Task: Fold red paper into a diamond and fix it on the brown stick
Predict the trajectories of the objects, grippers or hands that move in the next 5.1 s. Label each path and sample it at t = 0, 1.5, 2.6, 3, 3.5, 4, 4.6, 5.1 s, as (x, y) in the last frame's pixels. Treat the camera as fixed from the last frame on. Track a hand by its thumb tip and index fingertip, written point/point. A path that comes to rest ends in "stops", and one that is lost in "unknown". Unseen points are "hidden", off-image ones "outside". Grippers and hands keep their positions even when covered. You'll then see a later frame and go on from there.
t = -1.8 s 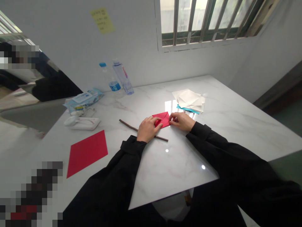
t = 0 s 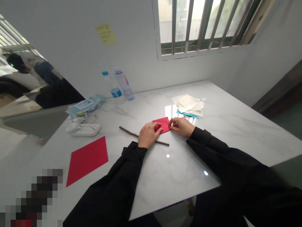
left hand: (162, 128)/(161, 126) (162, 126)/(161, 126) (156, 126)/(160, 125) (157, 134)/(158, 134) (155, 135)/(159, 133) (159, 137)/(162, 132) (158, 141)/(158, 134) (158, 140)/(158, 133)
right hand: (171, 127)/(170, 127) (164, 126)/(162, 122) (164, 127)/(162, 127) stops

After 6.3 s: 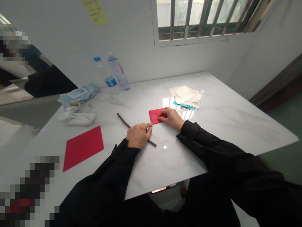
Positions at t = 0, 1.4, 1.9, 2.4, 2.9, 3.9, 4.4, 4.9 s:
left hand: (151, 128)/(152, 126) (156, 121)/(157, 117) (156, 121)/(157, 117) (157, 121)/(157, 117) (157, 121)/(157, 117) (157, 125)/(157, 117) (156, 123)/(158, 118) (155, 123)/(158, 120)
right hand: (159, 118)/(159, 118) (160, 119)/(157, 119) (163, 115)/(161, 114) (159, 123)/(158, 122) (158, 123)/(158, 122) (166, 118)/(162, 116) (167, 115)/(163, 111) (181, 106)/(182, 106)

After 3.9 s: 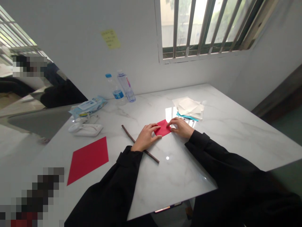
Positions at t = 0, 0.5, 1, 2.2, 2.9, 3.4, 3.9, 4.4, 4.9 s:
folded red paper: (163, 128) (163, 128) (163, 130) (160, 132) (158, 129) (157, 129) stops
left hand: (162, 136)/(161, 128) (161, 134)/(163, 129) (160, 133)/(162, 131) (159, 133)/(155, 126) (160, 129)/(158, 125) (158, 128)/(156, 125) stops
right hand: (170, 129)/(167, 127) (171, 126)/(167, 122) (185, 116)/(186, 116) (165, 126)/(166, 128) (170, 119)/(172, 120) (172, 114)/(174, 116) (171, 118)/(172, 118) (169, 122)/(169, 120) (168, 123)/(170, 122)

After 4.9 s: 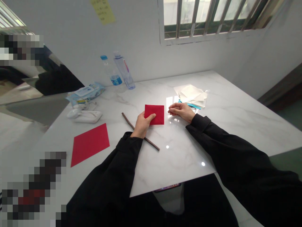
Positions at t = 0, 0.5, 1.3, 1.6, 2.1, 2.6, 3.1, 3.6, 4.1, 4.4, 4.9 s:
folded red paper: (154, 115) (156, 115) (157, 116) (158, 116) (159, 116) stops
left hand: (157, 114)/(154, 111) (158, 114)/(156, 113) (159, 115)/(157, 113) (160, 115)/(158, 114) (162, 115)/(161, 114) (160, 114)/(161, 117) (162, 117)/(163, 115) (163, 116)/(162, 113) (163, 116)/(162, 113) stops
right hand: (168, 110)/(170, 109) (168, 109)/(169, 110) (164, 114)/(164, 115) (161, 118)/(162, 119) (162, 118)/(162, 118) (161, 118)/(162, 118) (162, 117)/(163, 117) stops

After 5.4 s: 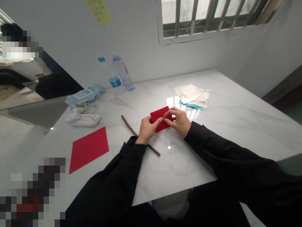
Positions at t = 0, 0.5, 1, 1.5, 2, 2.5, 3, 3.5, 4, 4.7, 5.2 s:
right hand: (164, 120)/(164, 119) (163, 118)/(162, 118) (165, 118)/(164, 119) (165, 118)/(164, 119) (164, 119)/(164, 120) (165, 118)/(164, 118) (164, 119)/(164, 119) (165, 119)/(164, 119) (164, 119)/(164, 119) (164, 119)/(164, 119) (163, 118)/(168, 109)

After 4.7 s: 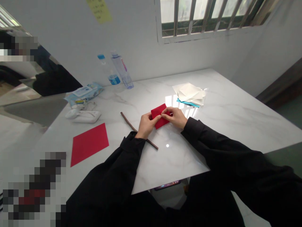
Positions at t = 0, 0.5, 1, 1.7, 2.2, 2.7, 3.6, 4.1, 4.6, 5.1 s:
right hand: (161, 115)/(162, 116) (161, 114)/(166, 106) (160, 114)/(162, 108) (161, 114)/(158, 115) (163, 112)/(163, 112) (161, 116)/(161, 116) (162, 115)/(162, 115) (162, 115)/(162, 115) (162, 113)/(162, 114) (163, 110)/(164, 111)

